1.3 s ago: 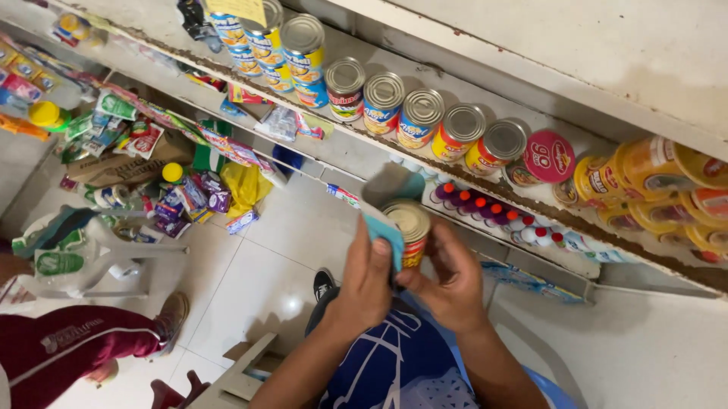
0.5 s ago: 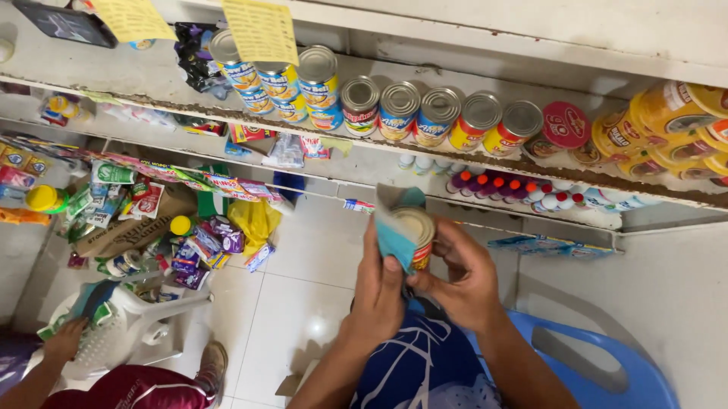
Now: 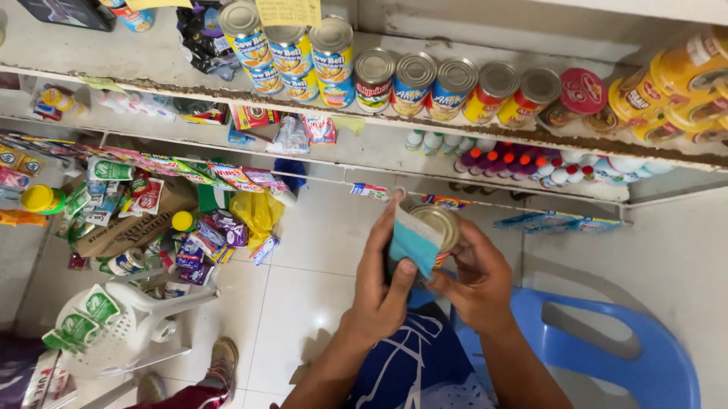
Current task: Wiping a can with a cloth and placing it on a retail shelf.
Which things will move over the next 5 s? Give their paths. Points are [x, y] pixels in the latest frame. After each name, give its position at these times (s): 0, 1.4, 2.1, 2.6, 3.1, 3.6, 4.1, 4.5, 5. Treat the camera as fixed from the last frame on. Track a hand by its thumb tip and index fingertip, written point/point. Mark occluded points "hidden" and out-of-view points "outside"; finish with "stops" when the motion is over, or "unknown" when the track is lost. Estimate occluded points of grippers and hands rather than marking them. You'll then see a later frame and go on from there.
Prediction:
red corned beef can: [436, 235] [403, 269] [402, 265] [401, 265] [401, 262] [430, 285] [423, 297] [425, 297] [426, 284]
blue and grey cloth: [414, 241] [406, 307] [402, 301] [402, 299] [394, 286] stops
left hand: [413, 262]/[402, 208] [391, 301]/[386, 228] [409, 298]/[384, 225] [402, 298]/[380, 225] [381, 285]/[378, 221] [401, 293]/[419, 253] [388, 284]/[413, 262] [390, 295]/[412, 265] [400, 297]/[415, 256]
right hand: [423, 281]/[445, 217] [395, 306]/[412, 253] [391, 300]/[410, 246] [392, 302]/[411, 246] [393, 295]/[419, 240] [408, 303]/[426, 247] [410, 306]/[421, 255] [412, 310]/[420, 258] [408, 289]/[419, 242]

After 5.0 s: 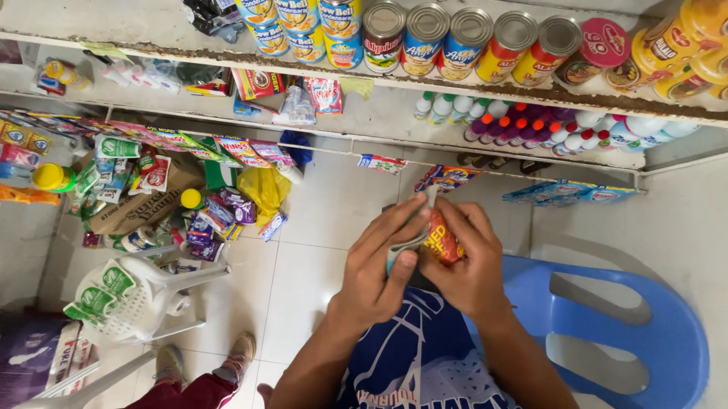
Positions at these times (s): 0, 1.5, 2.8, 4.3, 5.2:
red corned beef can: [439, 239] [481, 222] [547, 172] [615, 138] [535, 213]
blue and grey cloth: [411, 236] [420, 237] [489, 181] [574, 139] [527, 170]
left hand: [413, 246]/[429, 205] [408, 254]/[437, 253] [470, 176]/[491, 159] [574, 158]/[563, 115] [510, 187]/[514, 150]
right hand: [419, 250]/[431, 200] [448, 243]/[513, 199] [507, 191]/[580, 152] [580, 167]/[632, 116] [500, 246]/[527, 189]

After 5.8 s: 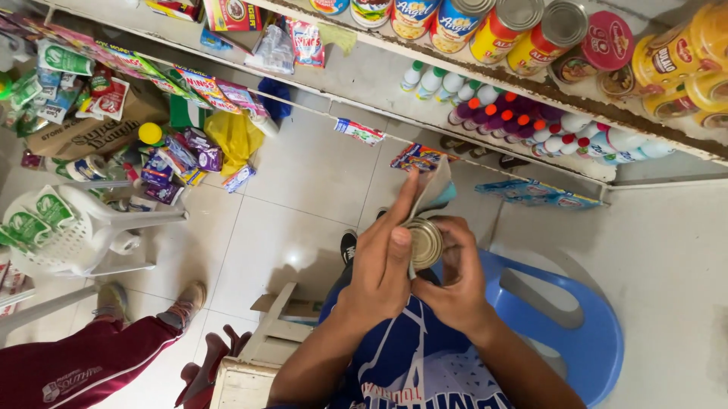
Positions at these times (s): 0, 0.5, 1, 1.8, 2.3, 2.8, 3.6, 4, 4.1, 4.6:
red corned beef can: [423, 244] [381, 239] [404, 216] [420, 227] [433, 231] [423, 240] [413, 221] [406, 220] [402, 231] [443, 210]
blue and grey cloth: [430, 198] [367, 209] [379, 216] [400, 240] [411, 250] [407, 228] [395, 243] [397, 255] [401, 269] [400, 231]
left hand: [401, 230]/[415, 173] [347, 246]/[359, 182] [387, 246]/[370, 176] [387, 245]/[397, 184] [402, 251]/[420, 195] [401, 253]/[421, 198] [391, 237]/[392, 184] [409, 249]/[396, 184] [414, 261]/[398, 186] [398, 236]/[400, 184]
right hand: [395, 276]/[436, 223] [370, 277]/[385, 214] [387, 247]/[404, 188] [409, 261]/[437, 200] [421, 266]/[448, 210] [420, 280]/[438, 216] [399, 266]/[429, 197] [403, 269]/[421, 202] [404, 283]/[415, 215] [423, 249]/[458, 188]

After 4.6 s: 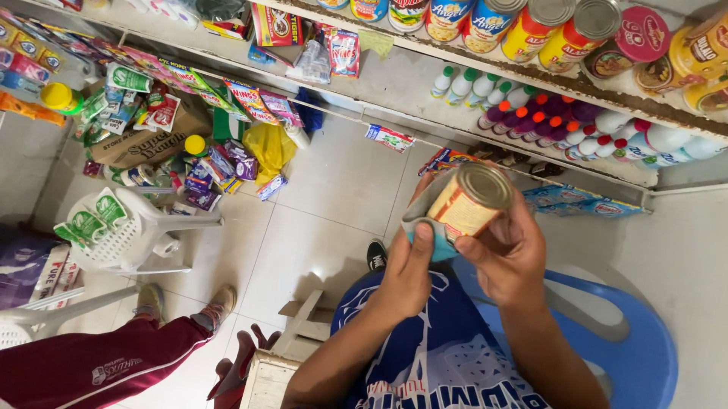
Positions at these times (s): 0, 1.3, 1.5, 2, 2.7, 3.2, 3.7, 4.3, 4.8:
red corned beef can: [469, 201] [448, 214] [427, 233] [418, 248] [418, 249] [439, 222] [441, 231] [477, 222] [487, 216]
blue and grey cloth: [425, 222] [415, 216] [409, 191] [398, 226] [404, 207] [424, 250] [412, 251] [425, 235] [422, 233]
left hand: [424, 225]/[426, 177] [395, 235]/[419, 158] [395, 234]/[392, 149] [377, 250]/[405, 170] [359, 234]/[381, 157] [412, 254]/[417, 182] [394, 250]/[422, 191] [409, 223]/[423, 188] [404, 218]/[441, 218]
right hand: [448, 241]/[484, 180] [420, 247]/[466, 190] [411, 267]/[439, 207] [406, 292]/[417, 227] [404, 299]/[427, 225] [436, 268]/[448, 203] [432, 268]/[460, 203] [436, 237]/[502, 192] [443, 235]/[514, 192]

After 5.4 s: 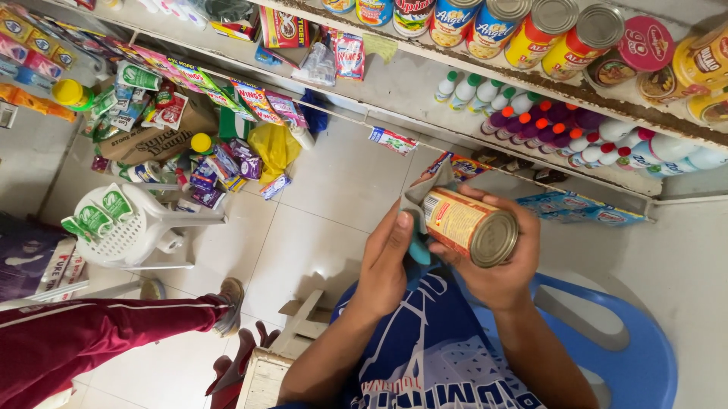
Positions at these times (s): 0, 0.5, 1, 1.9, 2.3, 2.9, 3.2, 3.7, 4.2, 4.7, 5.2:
red corned beef can: [468, 226] [447, 245] [444, 241] [468, 227] [484, 215] [482, 169] [471, 159] [462, 165] [464, 167] [485, 153] [465, 159]
blue and grey cloth: [420, 216] [418, 198] [415, 192] [422, 216] [457, 229] [471, 189] [466, 181] [464, 186] [467, 184] [470, 170] [440, 178]
left hand: [409, 215]/[426, 179] [396, 211]/[418, 172] [390, 211]/[410, 170] [407, 215]/[432, 177] [437, 249]/[472, 201] [466, 178]/[468, 125] [464, 177]/[450, 128] [452, 180]/[452, 129] [453, 177]/[457, 129] [482, 182]/[452, 128] [440, 179]/[442, 128]
right hand: [426, 244]/[489, 196] [412, 265]/[469, 215] [408, 258]/[469, 210] [429, 243]/[493, 200] [449, 254]/[473, 202] [472, 216]/[485, 147] [469, 207]/[469, 146] [468, 205]/[459, 155] [464, 211]/[456, 153] [470, 193]/[478, 141] [459, 207]/[461, 150]

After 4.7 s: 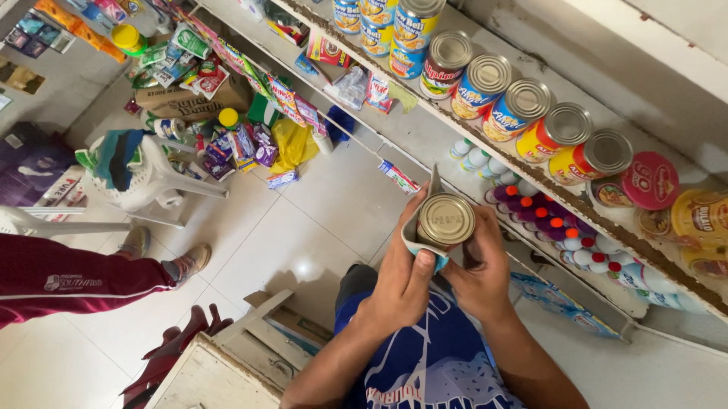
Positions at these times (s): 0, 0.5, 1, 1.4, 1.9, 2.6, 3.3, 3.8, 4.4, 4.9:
red corned beef can: [445, 223] [425, 222] [385, 228] [360, 231] [339, 213] [315, 221] [333, 213] [325, 218] [316, 219] [316, 221]
blue and grey cloth: [421, 234] [389, 232] [346, 216] [319, 218] [300, 218] [292, 221] [305, 229] [301, 221] [292, 223] [292, 224]
left hand: [425, 250]/[420, 190] [385, 234]/[409, 187] [344, 220]/[359, 180] [317, 220]/[338, 190] [292, 254]/[303, 182] [281, 241]/[292, 177] [297, 246]/[300, 186] [291, 233]/[296, 175] [279, 234]/[287, 177] [284, 236]/[291, 178]
right hand: [425, 254]/[447, 209] [411, 264]/[432, 212] [355, 250]/[407, 204] [331, 243]/[383, 208] [326, 249]/[354, 197] [306, 266]/[330, 212] [327, 258]/[348, 199] [320, 260]/[340, 205] [311, 264]/[329, 207] [312, 264]/[330, 208]

